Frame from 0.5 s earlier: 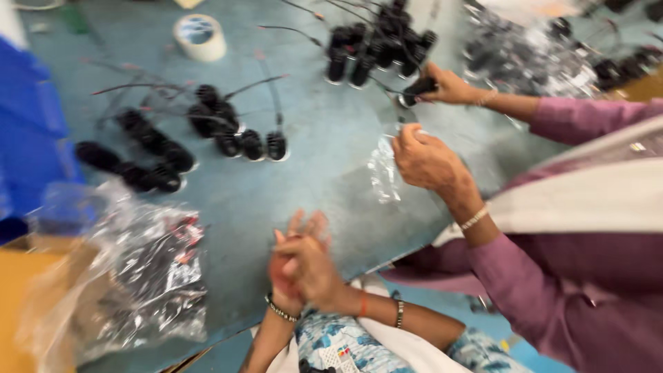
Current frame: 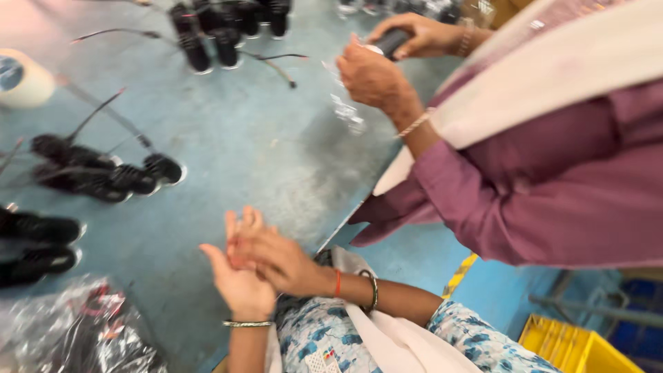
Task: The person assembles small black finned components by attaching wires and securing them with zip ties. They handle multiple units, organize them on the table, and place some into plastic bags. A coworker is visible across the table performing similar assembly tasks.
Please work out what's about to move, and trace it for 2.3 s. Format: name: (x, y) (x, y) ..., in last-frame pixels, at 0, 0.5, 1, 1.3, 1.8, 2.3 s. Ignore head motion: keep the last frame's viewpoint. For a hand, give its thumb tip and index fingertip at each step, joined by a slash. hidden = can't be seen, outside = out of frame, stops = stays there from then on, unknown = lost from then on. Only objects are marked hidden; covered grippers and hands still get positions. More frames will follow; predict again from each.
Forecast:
small reddish object: (240, 254) (375, 243) (375, 254) (360, 251) hidden hidden
left hand: (199, 247)/(232, 211) (227, 252)/(238, 244) (255, 307)/(261, 298) (245, 349)/(249, 339) outside (253, 341)/(262, 320)
right hand: (254, 260)/(239, 249) (384, 234)/(374, 250) (376, 240)/(375, 245) (358, 248)/(359, 237) (346, 211)/(337, 213) (387, 288)/(381, 272)

